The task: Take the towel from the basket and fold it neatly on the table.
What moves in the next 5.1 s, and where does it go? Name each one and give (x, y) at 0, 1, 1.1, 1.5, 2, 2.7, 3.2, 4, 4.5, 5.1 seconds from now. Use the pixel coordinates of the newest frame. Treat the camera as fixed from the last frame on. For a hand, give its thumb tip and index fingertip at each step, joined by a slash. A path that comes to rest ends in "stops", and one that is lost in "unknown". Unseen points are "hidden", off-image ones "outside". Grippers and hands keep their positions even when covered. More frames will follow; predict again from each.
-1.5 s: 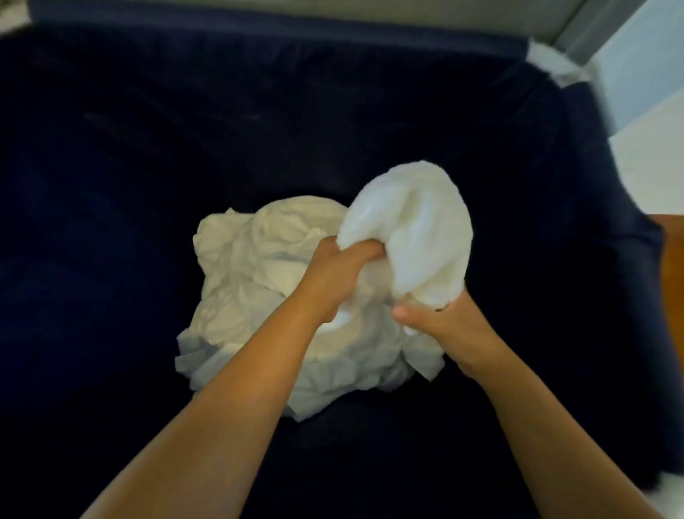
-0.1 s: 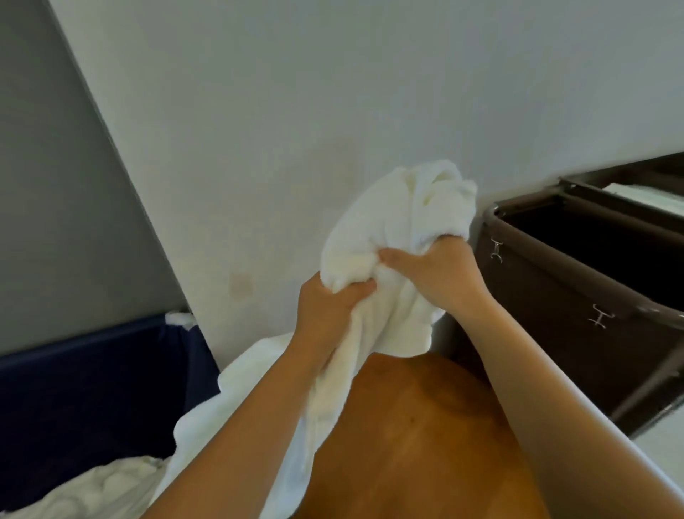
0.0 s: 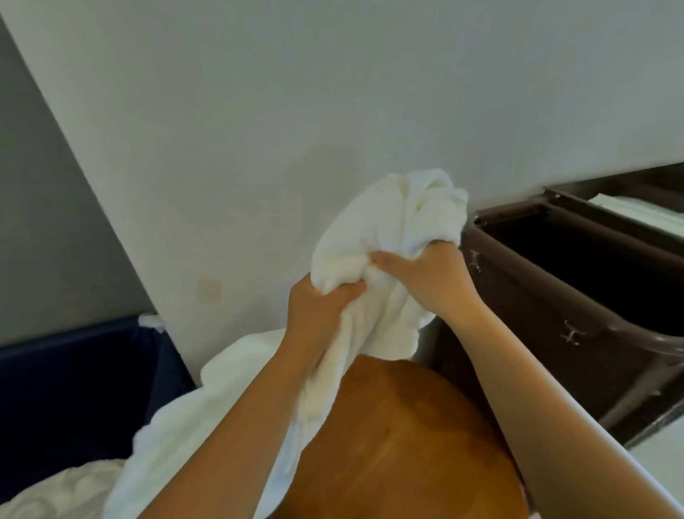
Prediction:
white towel: (351, 321) (416, 397) (394, 409) (348, 440) (348, 445) (327, 426) (337, 448) (350, 446) (344, 449) (353, 449)
left hand: (357, 284)/(353, 279) (433, 311)/(417, 296) (409, 327)/(402, 309) (380, 352)/(407, 359) (356, 345)/(341, 341) (332, 293)/(325, 308) (365, 329)/(350, 348) (372, 337)/(369, 304) (339, 356)/(335, 376) (363, 320)/(364, 327)
right hand: (372, 247)/(400, 237) (493, 294)/(491, 295) (470, 318)/(472, 324) (398, 352)/(366, 322) (378, 367)/(396, 373) (403, 328)/(400, 345) (373, 323)/(373, 336) (366, 345)/(351, 327) (381, 306)/(404, 321) (373, 315)/(394, 330)

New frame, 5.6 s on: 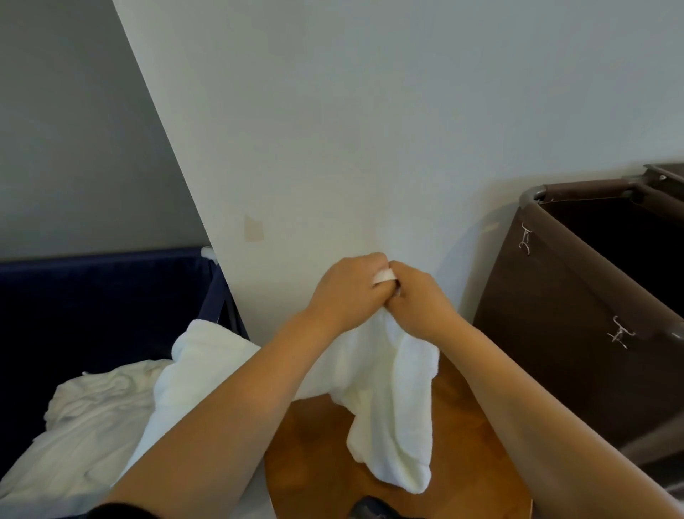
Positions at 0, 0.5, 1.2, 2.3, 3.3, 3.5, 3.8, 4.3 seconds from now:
white towel: (353, 375) (366, 364) (366, 371) (405, 396) (407, 380) (401, 396) (392, 399) (394, 410)
left hand: (390, 276)/(382, 284) (384, 269)/(374, 286) (417, 247)/(409, 253) (419, 270)/(409, 285) (372, 279)/(361, 298) (389, 291)/(386, 309) (363, 290)/(357, 298) (366, 303)/(371, 321)
right hand: (378, 288)/(377, 284) (405, 276)/(406, 249) (410, 265)/(403, 268) (409, 281)/(409, 287) (441, 254)/(439, 268) (417, 274)/(408, 269) (396, 317)/(380, 301) (384, 301)/(401, 315)

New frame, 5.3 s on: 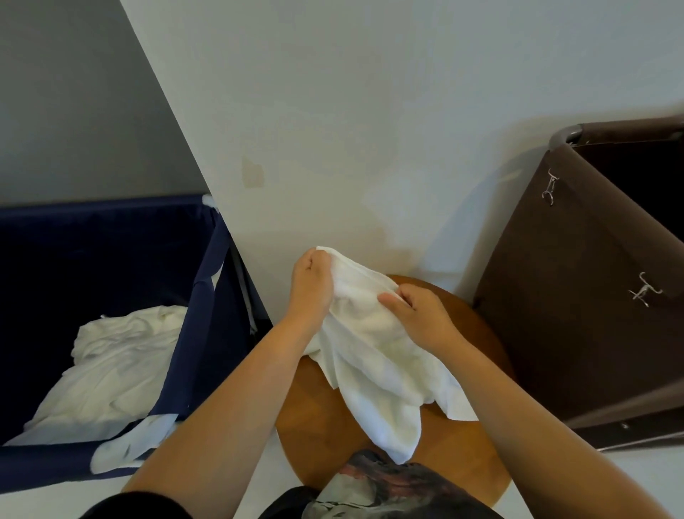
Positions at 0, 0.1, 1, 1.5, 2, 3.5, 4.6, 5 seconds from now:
white towel: (374, 353) (372, 354) (374, 350) (371, 335) (369, 353) (371, 242) (354, 351) (355, 353)
left hand: (319, 261)/(317, 267) (312, 259)/(313, 270) (333, 250)/(328, 260) (285, 244)/(293, 252) (294, 262)/(304, 259) (277, 1)/(281, 19) (370, 254)/(352, 254) (369, 259)/(350, 256)
right hand: (378, 293)/(392, 314) (377, 304)/(397, 325) (391, 294)/(398, 309) (422, 272)/(407, 276) (395, 308)/(403, 318) (439, 0)/outside (386, 268)/(400, 267) (396, 298)/(397, 305)

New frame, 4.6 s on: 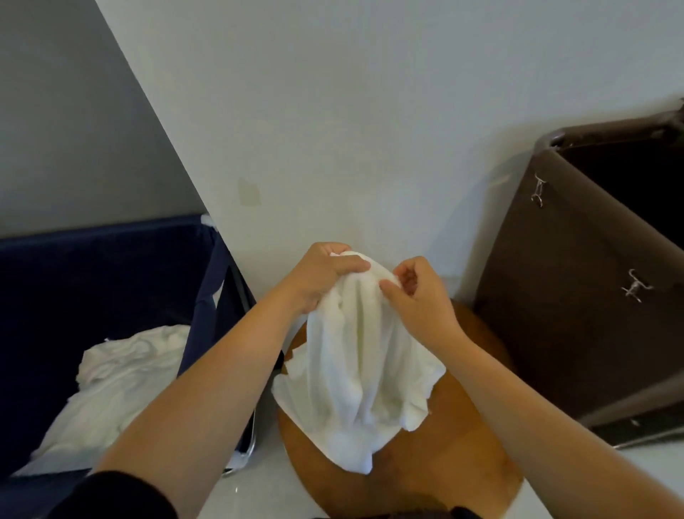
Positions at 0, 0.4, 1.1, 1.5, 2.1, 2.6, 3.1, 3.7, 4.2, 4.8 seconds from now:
white towel: (355, 364) (356, 366) (347, 362) (345, 364) (356, 348) (355, 341) (360, 345) (354, 379) (353, 374) (346, 369)
left hand: (366, 267)/(348, 269) (364, 273)/(346, 271) (343, 270)/(322, 272) (346, 276)/(322, 274) (333, 264)/(308, 265) (297, 261)/(277, 258) (313, 265)/(301, 268) (374, 307)/(377, 271) (357, 283)/(353, 292) (341, 274)/(342, 281)
right hand: (382, 280)/(395, 279) (394, 308)/(396, 316) (380, 304)/(380, 298) (379, 303)/(383, 282) (402, 281)/(409, 295) (397, 283)/(414, 304) (412, 265)/(421, 281) (360, 286)/(359, 293) (370, 299)/(377, 304) (369, 316)/(369, 307)

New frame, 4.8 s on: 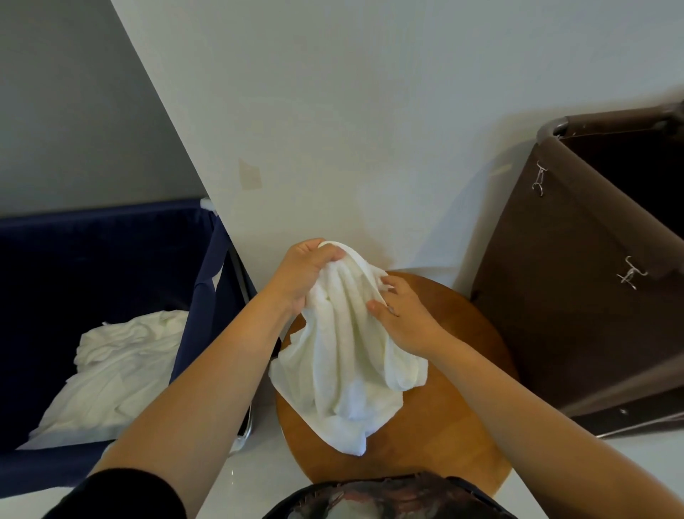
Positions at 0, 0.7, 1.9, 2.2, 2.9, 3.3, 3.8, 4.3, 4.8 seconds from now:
white towel: (344, 348) (344, 356) (342, 350) (353, 344) (346, 378) (344, 368) (328, 354) (346, 365) (352, 364)
left hand: (342, 254)/(343, 261) (327, 283)/(326, 279) (300, 266)/(295, 261) (299, 266)/(299, 258) (356, 298)/(344, 309) (338, 289)/(339, 281) (365, 352)/(367, 347) (354, 319)/(351, 323) (353, 311)/(339, 299)
right hand: (368, 297)/(368, 289) (373, 289)/(382, 309) (388, 292)/(381, 302) (402, 267)/(403, 276) (354, 291)/(356, 293) (380, 296)/(388, 311) (364, 343)/(367, 356) (404, 360)/(392, 362) (404, 386)/(390, 384)

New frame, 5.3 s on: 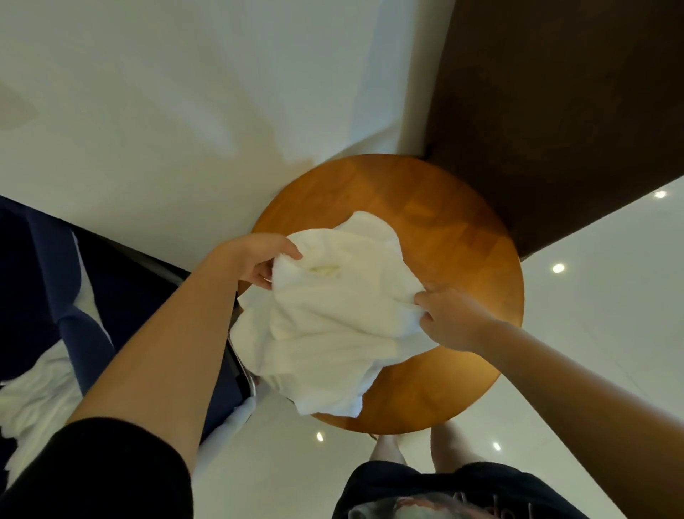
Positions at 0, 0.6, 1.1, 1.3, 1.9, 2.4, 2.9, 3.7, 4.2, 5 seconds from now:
white towel: (333, 312) (315, 296) (171, 69) (136, 64) hidden hidden (153, 18) (323, 243) (449, 457) (361, 310)
left hand: (300, 261)/(294, 256) (94, 246)/(117, 246) unknown
right hand: (416, 303)/(407, 302) (395, 77)/(383, 83) unknown

